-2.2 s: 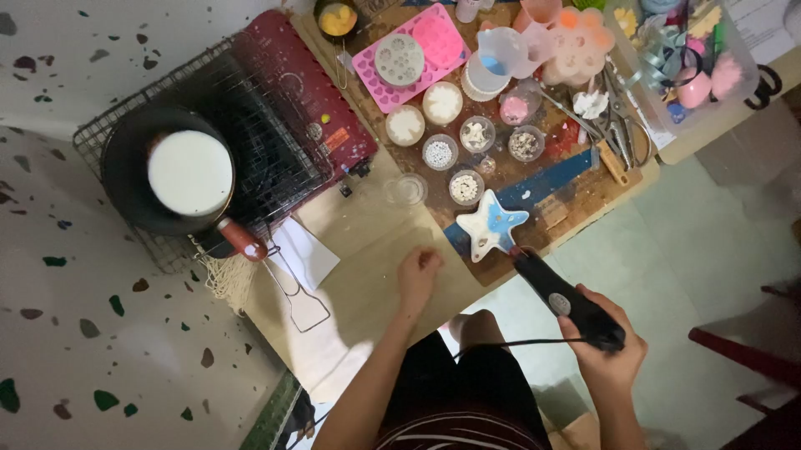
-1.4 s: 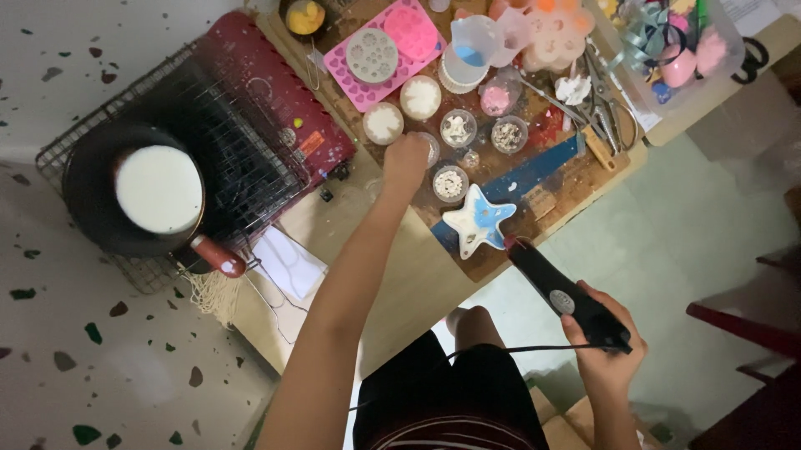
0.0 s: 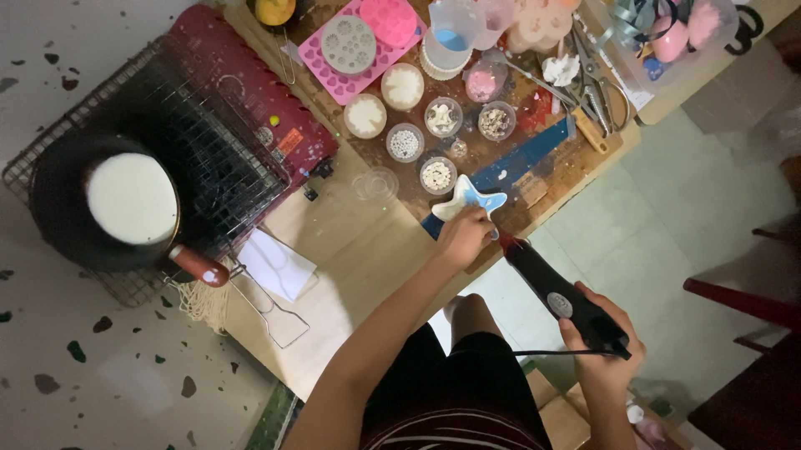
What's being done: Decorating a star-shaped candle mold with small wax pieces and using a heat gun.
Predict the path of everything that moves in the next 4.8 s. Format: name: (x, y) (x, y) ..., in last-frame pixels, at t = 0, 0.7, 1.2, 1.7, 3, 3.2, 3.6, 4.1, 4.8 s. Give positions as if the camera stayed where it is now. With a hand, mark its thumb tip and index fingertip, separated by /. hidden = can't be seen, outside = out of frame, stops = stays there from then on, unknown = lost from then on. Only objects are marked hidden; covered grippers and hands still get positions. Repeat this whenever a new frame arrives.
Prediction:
black heat gun with red nozzle: (564, 297) (558, 296) (549, 291) (544, 269) (549, 257) (544, 261) (545, 254) (538, 258) (528, 245)
left hand: (484, 238)/(488, 233) (423, 244)/(421, 234) (396, 258)/(386, 257) (397, 271)/(383, 256) stops
right hand: (562, 316)/(587, 292) (553, 314)/(577, 289) (547, 309)/(571, 282) (541, 288)/(564, 262) (549, 274)/(569, 249) (544, 279)/(562, 255) (547, 273)/(566, 246) (540, 276)/(559, 250) (527, 261)/(547, 236)

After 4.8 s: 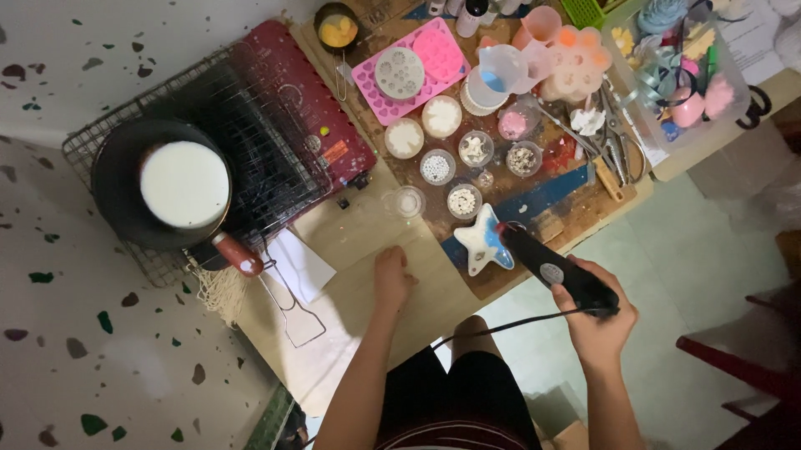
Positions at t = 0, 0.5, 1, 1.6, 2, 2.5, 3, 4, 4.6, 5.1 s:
black heat gun with red nozzle: (558, 269) (550, 249) (558, 263) (552, 259) (555, 258) (556, 261) (555, 269) (558, 278) (562, 284) (563, 302)
right hand: (557, 284)/(577, 263) (547, 263)/(566, 241) (558, 277)/(577, 256) (553, 274)/(571, 253) (554, 274)/(574, 252) (555, 276)/(574, 255) (555, 285)/(574, 264) (555, 294)/(576, 272) (559, 302)/(580, 279) (558, 319)/(581, 295)

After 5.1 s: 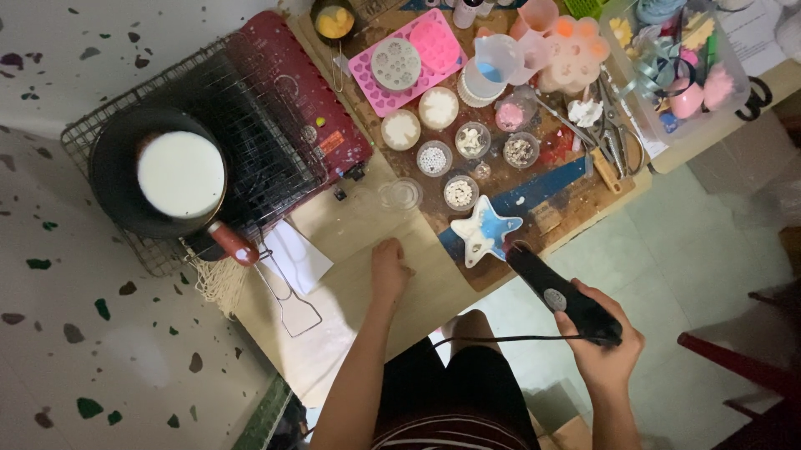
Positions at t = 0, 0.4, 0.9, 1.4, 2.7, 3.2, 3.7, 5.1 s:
black heat gun with red nozzle: (562, 294) (568, 298) (557, 280) (554, 300) (376, 258) (366, 254) stops
left hand: (413, 274)/(400, 260) (413, 273)/(400, 260) (413, 271)/(402, 259) (407, 268)/(402, 263) (383, 274)/(370, 245) (419, 276)/(412, 274) (422, 268)/(413, 263) (421, 266)/(412, 264)
right hand: (557, 311)/(580, 287) (561, 316)/(589, 291) (552, 307)/(578, 272) (548, 336)/(573, 297) (481, 197)/(477, 187) (515, 225)/(511, 216) (504, 219)/(493, 209) (545, 223)/(546, 214)

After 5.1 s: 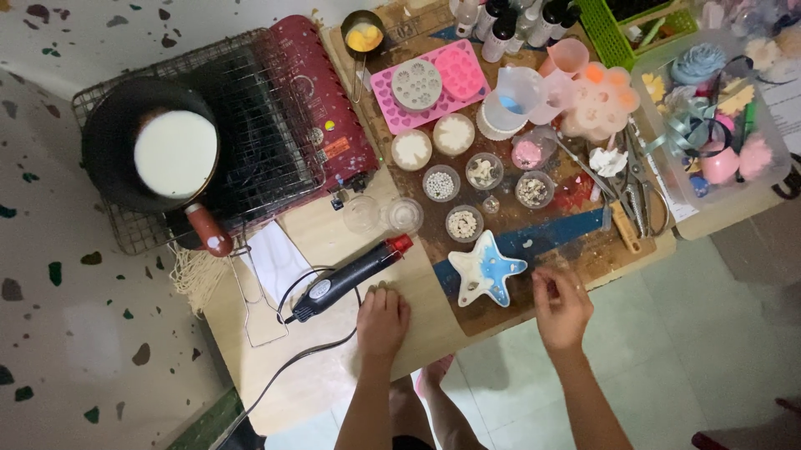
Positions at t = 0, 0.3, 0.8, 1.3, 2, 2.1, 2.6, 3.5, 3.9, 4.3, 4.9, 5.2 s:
right hand: (536, 276)/(539, 268) (561, 272)/(560, 271) (548, 155)/(552, 147) (539, 150)/(544, 137) (527, 258)/(524, 252) (518, 272)/(514, 266) (507, 266)/(506, 259) (556, 159)/(556, 154) (556, 168)/(553, 165) (507, 268)/(506, 261) (513, 266)/(508, 260) (488, 271)/(485, 264)

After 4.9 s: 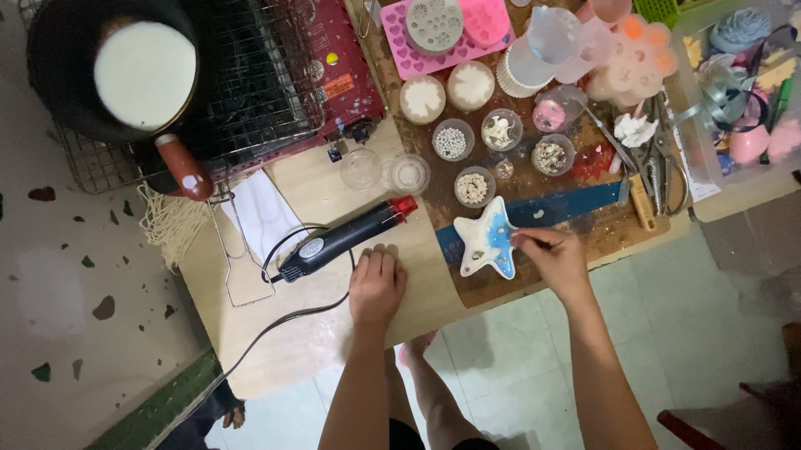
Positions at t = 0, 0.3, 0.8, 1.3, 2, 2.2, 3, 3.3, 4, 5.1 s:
right hand: (521, 239)/(516, 232) (495, 241)/(493, 234) (492, 248)/(488, 236) (489, 251)/(490, 240) (483, 246)/(488, 236) (498, 242)/(499, 233) (494, 269)/(490, 244) (524, 266)/(523, 243) (547, 242)/(551, 236) (763, 20)/(758, 4)

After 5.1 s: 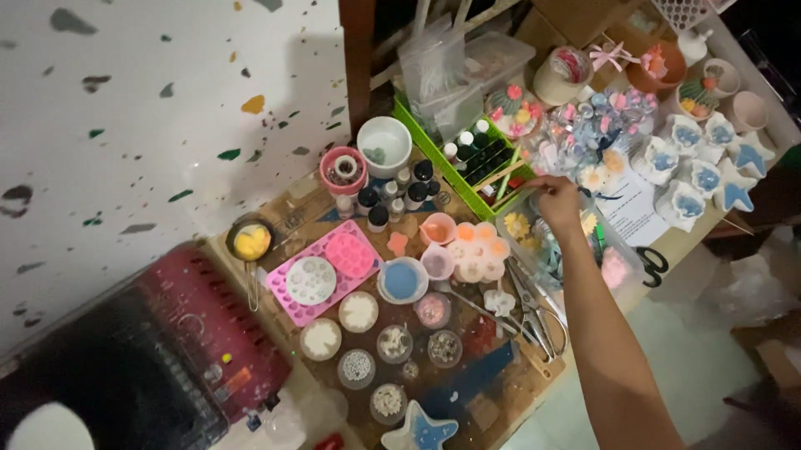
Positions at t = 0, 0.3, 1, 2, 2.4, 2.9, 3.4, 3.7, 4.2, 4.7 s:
blue and white star-shaped candle mold: (421, 432) (421, 432) (421, 432) (414, 449) outside outside outside outside outside outside
thin metal tweezers: hidden hidden (494, 327) (514, 445) outside outside outside outside outside outside
right hand: (541, 189)/(532, 180) (509, 201)/(508, 185) (541, 354)/(532, 348) (458, 428)/(455, 446) outside outside outside outside outside outside

